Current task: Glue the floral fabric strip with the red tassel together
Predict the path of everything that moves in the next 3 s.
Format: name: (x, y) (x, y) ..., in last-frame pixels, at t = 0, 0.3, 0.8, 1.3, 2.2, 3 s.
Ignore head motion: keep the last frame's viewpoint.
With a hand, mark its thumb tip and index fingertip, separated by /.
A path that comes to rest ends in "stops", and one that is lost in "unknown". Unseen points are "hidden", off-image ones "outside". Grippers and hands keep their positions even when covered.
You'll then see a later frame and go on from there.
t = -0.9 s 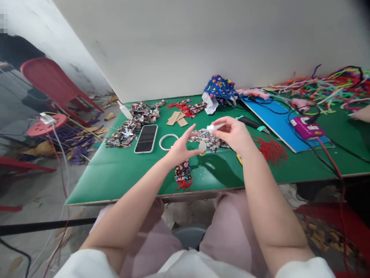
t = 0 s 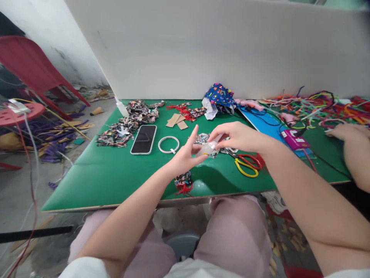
small clear glue bottle with yellow label: (205, 151) (192, 150) (173, 147) (169, 148) (169, 147) (165, 158)
white nozzle cap: (213, 144) (205, 143) (183, 135) (180, 136) (180, 137) (173, 145)
left hand: (207, 156)/(194, 125) (194, 156)/(182, 122) (174, 152)/(167, 120) (170, 151)/(167, 121) (175, 153)/(167, 121) (170, 144)/(169, 147)
right hand: (216, 146)/(209, 143) (200, 136)/(209, 145) (179, 140)/(174, 128) (175, 145)/(177, 140) (170, 137)/(184, 142) (171, 151)/(169, 145)

